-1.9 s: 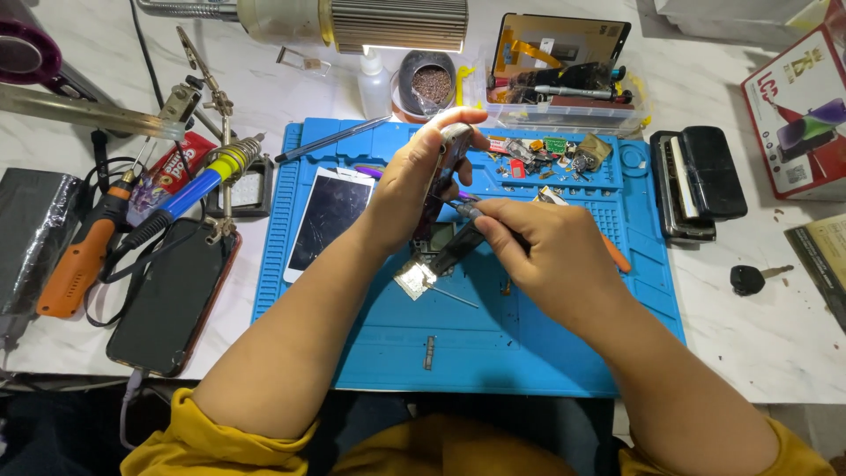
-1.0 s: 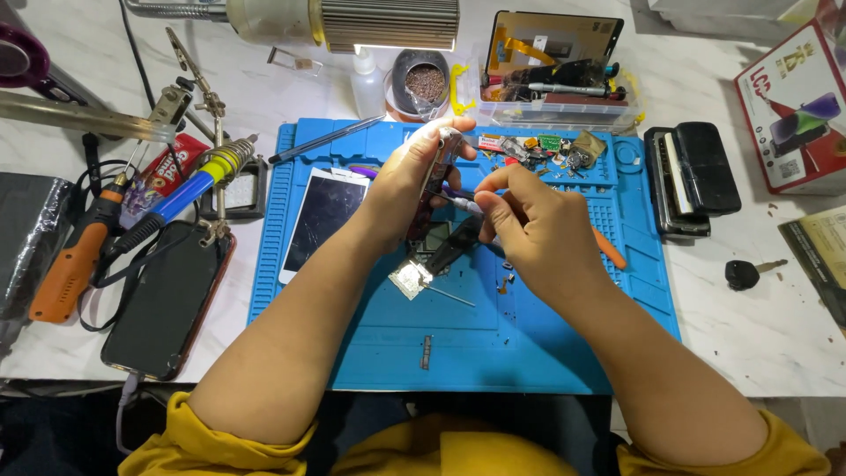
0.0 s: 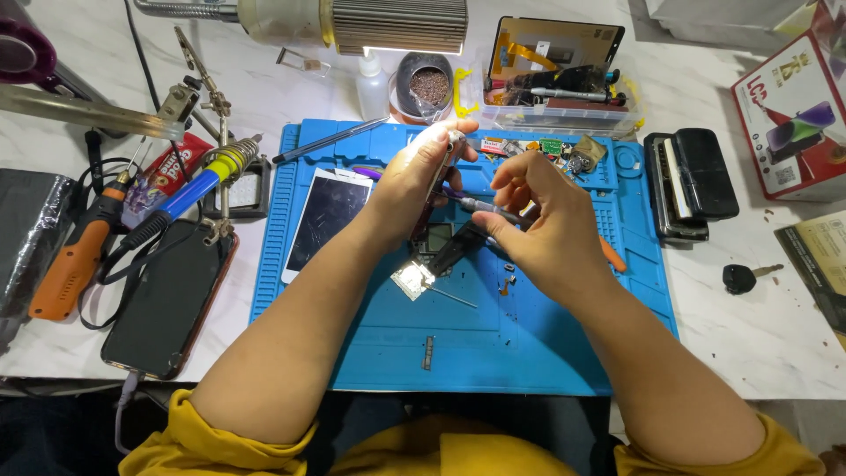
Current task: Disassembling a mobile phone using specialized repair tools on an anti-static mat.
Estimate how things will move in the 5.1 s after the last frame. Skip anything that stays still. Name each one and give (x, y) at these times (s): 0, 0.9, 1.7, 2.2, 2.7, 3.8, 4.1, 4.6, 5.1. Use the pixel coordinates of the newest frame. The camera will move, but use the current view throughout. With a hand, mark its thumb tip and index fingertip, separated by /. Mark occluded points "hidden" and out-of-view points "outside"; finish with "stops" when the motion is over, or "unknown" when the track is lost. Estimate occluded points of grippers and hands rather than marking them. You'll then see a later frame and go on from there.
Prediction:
red mobile phone with open back: (440, 180) (436, 185) (435, 184) (434, 180) (431, 178) (428, 178) (428, 178) (426, 178) (419, 171)
silver precision screwdriver: (489, 209) (492, 197) (497, 219) (479, 212) (474, 210) (487, 215) (489, 216) (469, 222) (453, 261)
left hand: (441, 134)/(473, 124) (439, 128)/(482, 125) (428, 123)/(483, 121) (425, 127)/(471, 108) (423, 128)/(470, 107) (420, 126)/(465, 105) (423, 126)/(467, 105) (425, 125)/(466, 112) (407, 116)/(456, 107)
right hand: (478, 216)/(495, 190) (486, 197)/(489, 186) (479, 215)/(465, 201) (483, 205)/(466, 205) (485, 197)/(486, 188) (463, 228)/(508, 144) (466, 216)/(505, 137) (466, 225)/(519, 129) (437, 306)/(426, 268)

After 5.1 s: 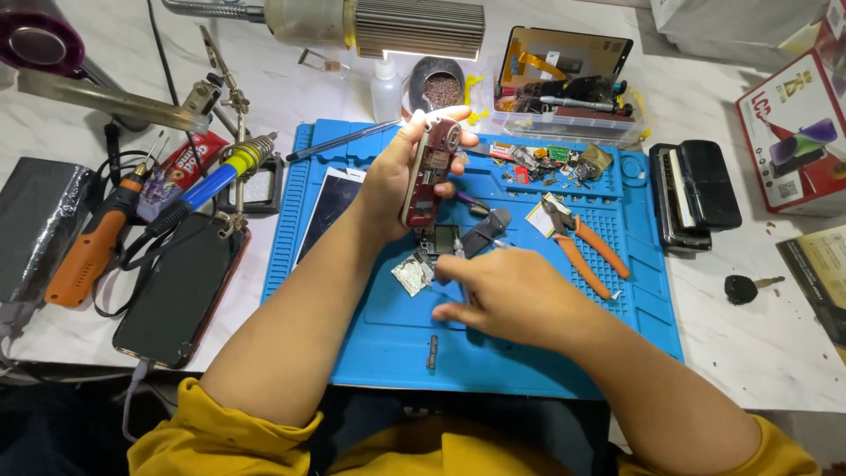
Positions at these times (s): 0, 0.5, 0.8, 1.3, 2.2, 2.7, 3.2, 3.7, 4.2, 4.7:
red mobile phone with open back: (431, 172) (425, 164) (424, 161) (439, 181) (448, 187) (448, 192) (447, 192) (443, 198) (441, 202) hidden
silver precision screwdriver: (461, 260) (494, 234) (520, 202) (519, 190) (519, 201) (503, 175) (522, 185) (523, 185) (522, 185) (514, 190)
left hand: (421, 118)/(469, 111) (399, 104)/(461, 97) (393, 106)/(456, 95) (414, 115)/(491, 115) (452, 146)/(497, 117) (456, 132)/(497, 126) (459, 139)/(495, 135) (461, 140)/(494, 137) (467, 140)/(495, 140) (469, 139)/(497, 137)
right hand: (445, 304)/(435, 266) (502, 250)/(493, 239) (534, 219)/(519, 186) (523, 197)/(509, 179) (521, 201)/(504, 186) (523, 190)/(498, 164) (502, 182)/(517, 177) (503, 180)/(518, 172) (502, 182)/(522, 174) (520, 162)/(520, 171)

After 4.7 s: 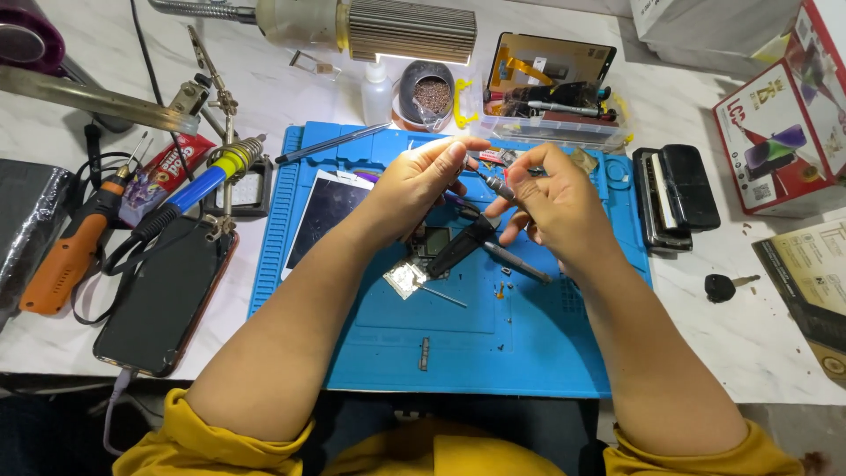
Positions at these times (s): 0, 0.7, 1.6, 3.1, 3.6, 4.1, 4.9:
red mobile phone with open back: hidden hidden (448, 174) (436, 207) (439, 206) (441, 195) (455, 179)
left hand: (462, 143)/(489, 142) (456, 145)/(483, 139) (447, 140)/(474, 126) (432, 127)/(500, 160) (436, 133)/(496, 157) (442, 144)/(485, 134) (444, 145)/(480, 144)
right hand: (511, 166)/(511, 174) (499, 176)/(509, 168) (514, 168)/(505, 169) (497, 201)/(497, 186) (502, 201)/(499, 183) (506, 201)/(504, 186) (499, 200)/(490, 208)

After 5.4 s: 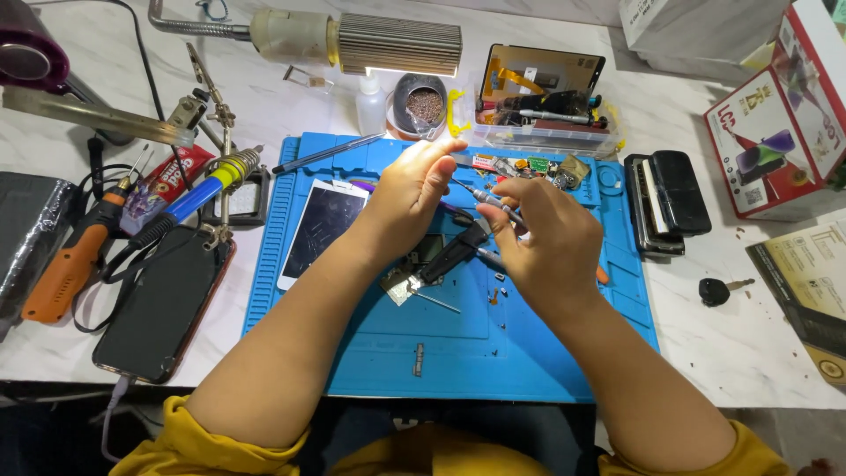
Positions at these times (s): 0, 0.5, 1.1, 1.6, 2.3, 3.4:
red mobile phone with open back: hidden hidden hidden (436, 167) (422, 197) (416, 189)
silver precision screwdriver: (500, 206) (506, 202) (494, 199) (513, 196) (510, 202) (505, 196)
left hand: (446, 156)/(464, 134) (451, 159)/(464, 131) (451, 160)/(459, 130) (426, 143)/(456, 138) (404, 134)/(456, 138) (381, 127)/(439, 137)
right hand: (486, 203)/(497, 192) (491, 204)/(513, 177) (500, 185)/(510, 171) (506, 192)/(513, 192) (490, 197)/(498, 190) (494, 196)/(489, 180)

